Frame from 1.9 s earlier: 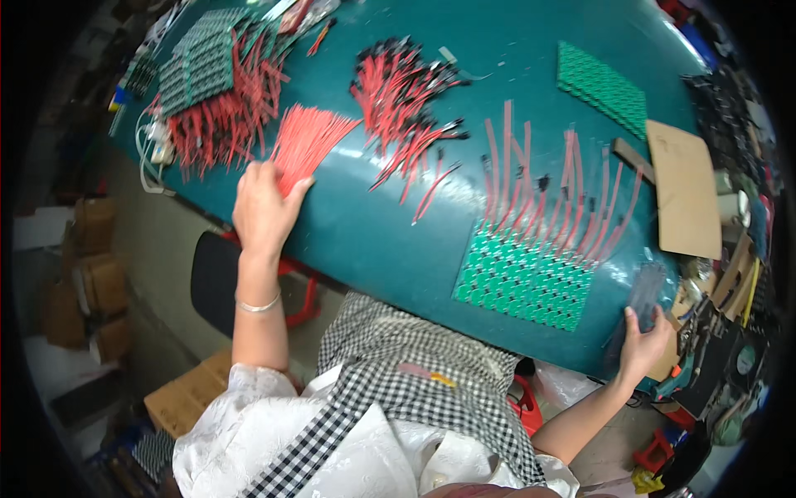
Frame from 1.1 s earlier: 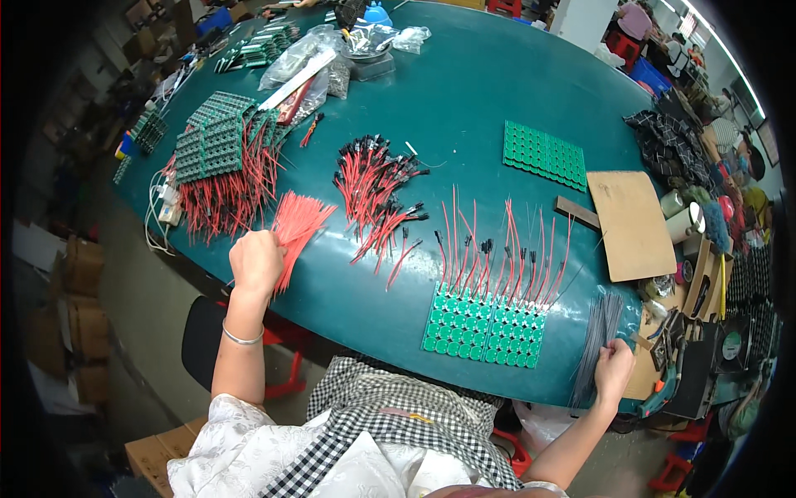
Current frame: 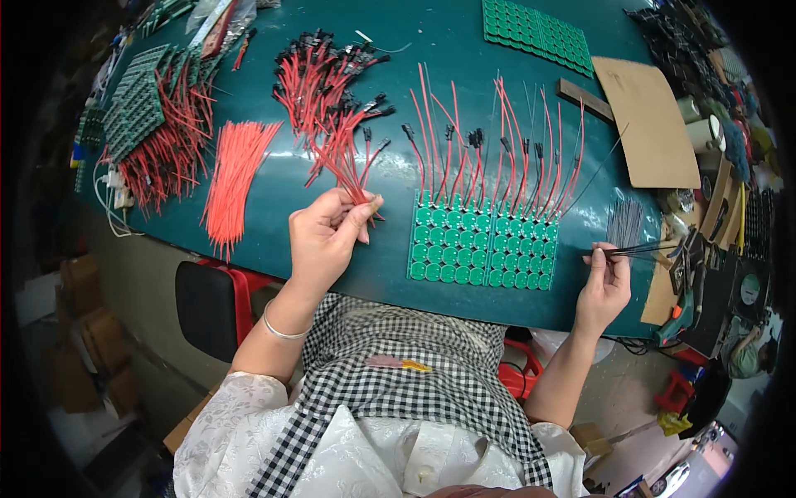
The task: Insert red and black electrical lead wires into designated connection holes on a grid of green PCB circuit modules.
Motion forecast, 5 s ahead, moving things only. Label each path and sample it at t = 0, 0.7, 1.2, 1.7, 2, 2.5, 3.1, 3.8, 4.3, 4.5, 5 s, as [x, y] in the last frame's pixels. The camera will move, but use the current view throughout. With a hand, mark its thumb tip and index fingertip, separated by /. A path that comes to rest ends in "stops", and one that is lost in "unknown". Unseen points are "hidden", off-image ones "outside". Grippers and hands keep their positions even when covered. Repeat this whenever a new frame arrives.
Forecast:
bunch of red wires: [346, 172] [390, 144] [403, 167] [427, 178] [428, 161] [387, 155] [437, 160] [442, 178] [436, 166] [437, 159] [406, 152]
bunch of black wires: [641, 249] [581, 192] [507, 184] [511, 184] [507, 184] [497, 174] [535, 189] [520, 185] [518, 183] [516, 182] [483, 175]
left hand: [365, 203]/[369, 195] [405, 210]/[409, 209] [422, 217]/[418, 214] [426, 221]/[422, 213] [424, 219]/[423, 208] [410, 219]/[410, 213] [440, 222]/[435, 216] [439, 222]/[434, 217] [439, 221]/[432, 215] [439, 220]/[432, 213] [425, 216]/[423, 198]
right hand: [602, 250]/[601, 244] [513, 228]/[517, 220] [448, 220]/[454, 213] [450, 219]/[456, 212] [446, 220]/[453, 215] [445, 216]/[452, 213] [468, 215]/[472, 209] [464, 217]/[468, 209] [464, 215]/[467, 207] [463, 216]/[466, 208] [452, 216]/[456, 207]

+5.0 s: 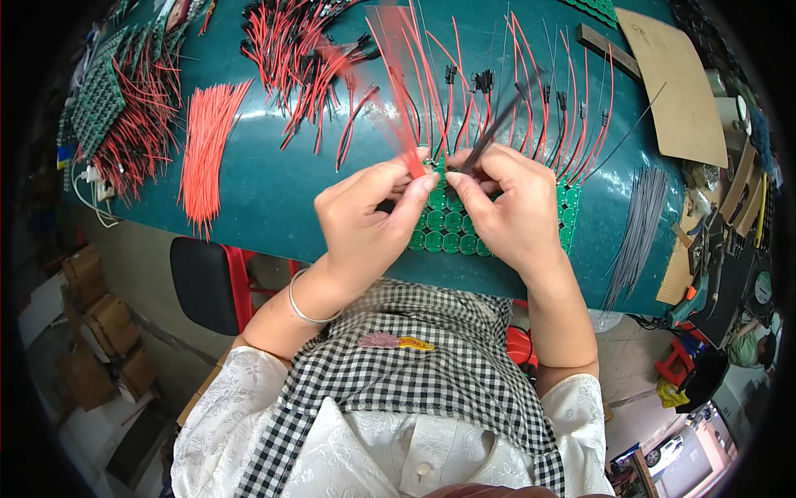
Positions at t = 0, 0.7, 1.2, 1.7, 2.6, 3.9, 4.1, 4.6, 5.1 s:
bunch of red wires: [398, 100] [445, 110] [451, 125] [484, 142] [468, 123] [506, 125] [504, 125] [511, 151] [479, 117]
bunch of black wires: [494, 127] [560, 145] [554, 148] [560, 135] [568, 161] [588, 178] [549, 171] [573, 183] [602, 187]
left hand: [424, 175]/[421, 155] [459, 179]/[452, 170] [457, 181]/[451, 172] [456, 182]/[455, 170] [474, 183]/[468, 176] [493, 185]/[491, 177] [493, 185]/[491, 175] [489, 188]/[490, 177] [497, 190]/[494, 181]
right hand: [456, 175]/[462, 165] [491, 177]/[497, 171] [487, 176]/[493, 171] [501, 179]/[505, 150] [500, 184]/[505, 174] [522, 183]/[525, 174] [513, 183]/[517, 176] [540, 196]/[544, 182] [542, 185]/[545, 177]

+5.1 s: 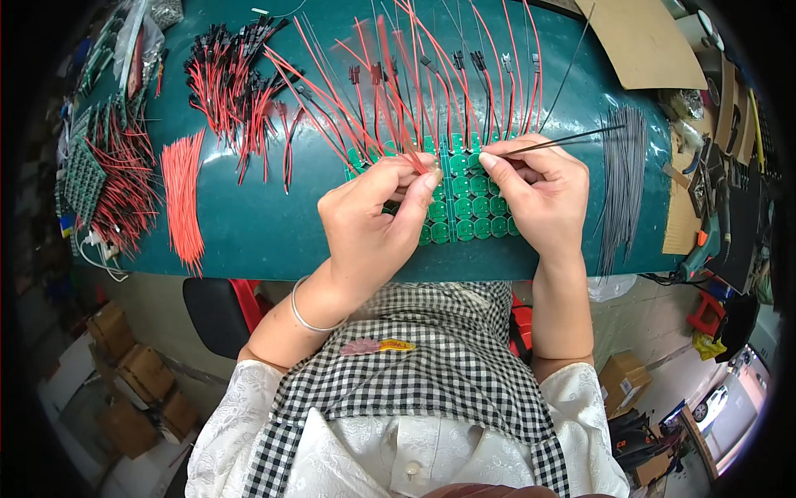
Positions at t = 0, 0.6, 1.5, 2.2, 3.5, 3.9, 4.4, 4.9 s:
bunch of red wires: [396, 106] [451, 94] [450, 94] [448, 138] [443, 65] hidden hidden hidden
bunch of black wires: [557, 141] [473, 138] [532, 123] hidden hidden hidden hidden hidden
left hand: [435, 174]/[428, 165] [454, 165]/[451, 158] [462, 169]/[459, 157] [479, 164]/[474, 160] [428, 157]/[425, 121] [182, 222]/[175, 219] [193, 205]/[185, 215] [170, 217]/[167, 216]
right hand: [488, 156]/[490, 147] [479, 160]/[479, 146] [502, 151]/[508, 150] [518, 157]/[518, 147] [617, 195]/[638, 183] [634, 190]/[643, 186] [641, 198]/[647, 189] [624, 206]/[622, 201]

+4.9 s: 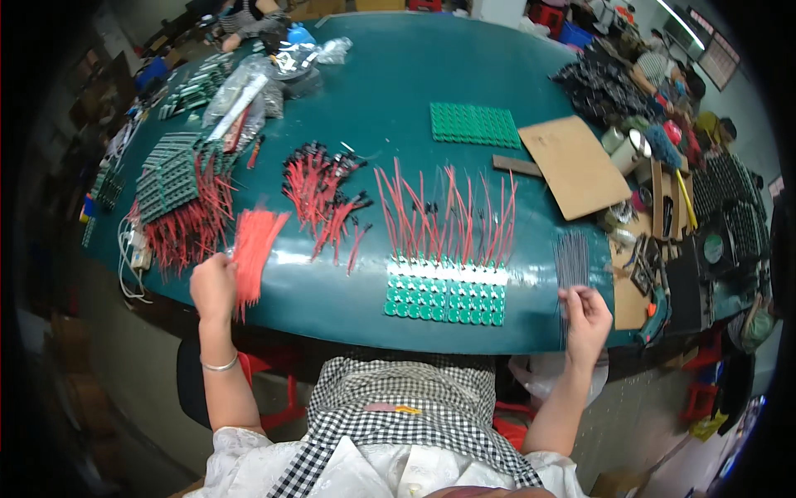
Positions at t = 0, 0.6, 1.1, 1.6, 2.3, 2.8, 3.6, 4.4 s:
bunch of red wires: [243, 243] [321, 252] [482, 218] [470, 226] [469, 226] [479, 224] [484, 230] [483, 235]
bunch of black wires: hidden [556, 273] [534, 246] [540, 254] [520, 235] [545, 271] [545, 262] [540, 246]
left hand: [231, 264]/[227, 262] [339, 282]/[341, 284] [480, 269]/[475, 269] [478, 274]/[472, 271] [481, 273]/[475, 273] [477, 277]/[479, 262] [491, 273]/[487, 271] [489, 276]/[489, 270]
right hand: [570, 291]/[568, 290] [528, 281]/[526, 284] [496, 274]/[498, 273] [495, 274]/[496, 270] [497, 275]/[500, 257] [506, 278]/[508, 273] [504, 275]/[507, 271] [510, 277]/[513, 257]

